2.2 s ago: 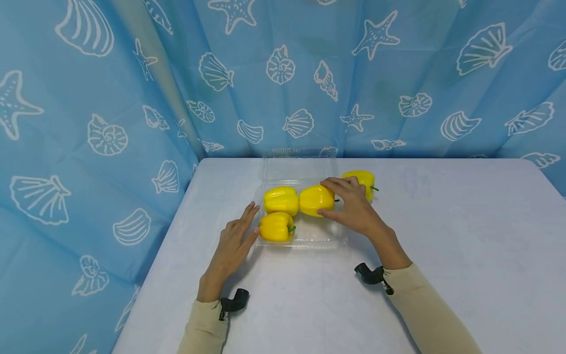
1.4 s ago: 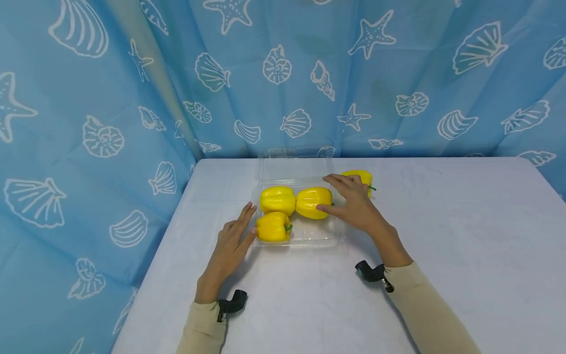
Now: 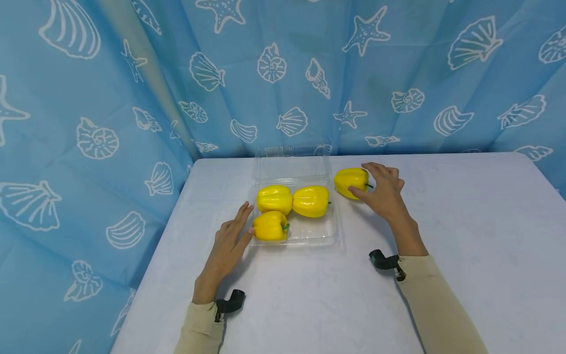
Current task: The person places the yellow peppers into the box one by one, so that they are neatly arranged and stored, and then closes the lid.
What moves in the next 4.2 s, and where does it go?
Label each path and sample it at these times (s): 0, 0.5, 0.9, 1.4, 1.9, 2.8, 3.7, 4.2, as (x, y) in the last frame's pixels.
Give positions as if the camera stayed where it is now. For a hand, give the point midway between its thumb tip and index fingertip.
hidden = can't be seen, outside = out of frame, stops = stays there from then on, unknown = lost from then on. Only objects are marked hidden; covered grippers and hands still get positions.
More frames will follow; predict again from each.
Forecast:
yellow bell pepper: (351, 183) (352, 182) (354, 180) (356, 178) (360, 176) (354, 177) (337, 185) (328, 192)
right hand: (357, 176) (358, 178) (361, 176) (364, 173) (369, 173) (363, 173) (347, 182) (338, 188)

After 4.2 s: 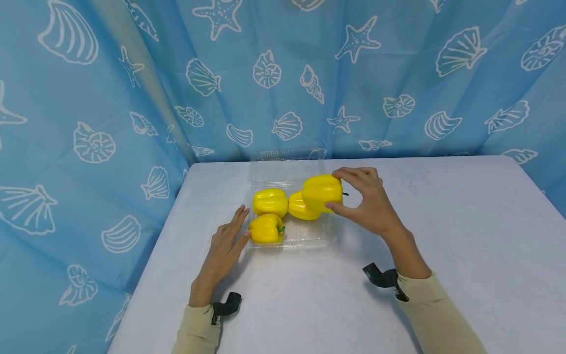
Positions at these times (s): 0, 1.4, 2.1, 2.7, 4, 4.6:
yellow bell pepper: (322, 194) (306, 214) (304, 222) stops
right hand: (332, 190) (315, 209) (312, 216) (312, 222) (338, 188) (334, 183)

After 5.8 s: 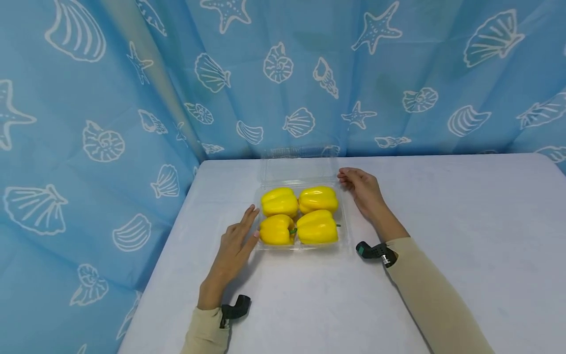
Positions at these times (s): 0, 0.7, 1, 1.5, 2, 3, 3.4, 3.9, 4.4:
right hand: (344, 171) (340, 172) (340, 171) (341, 171) (342, 171) (343, 175) (344, 179) stops

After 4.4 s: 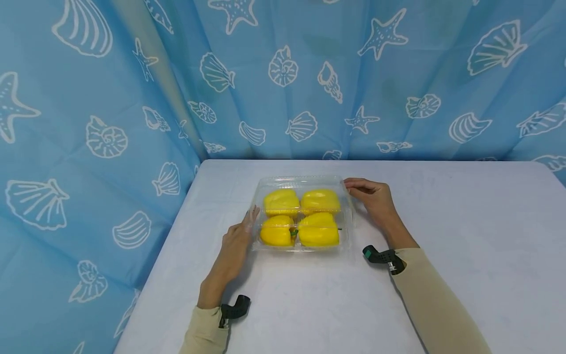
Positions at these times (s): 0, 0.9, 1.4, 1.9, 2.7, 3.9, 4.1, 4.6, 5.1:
right hand: (348, 186) (348, 188) (351, 189) (354, 207) (358, 226) (351, 247) (352, 246) (353, 245) (356, 230)

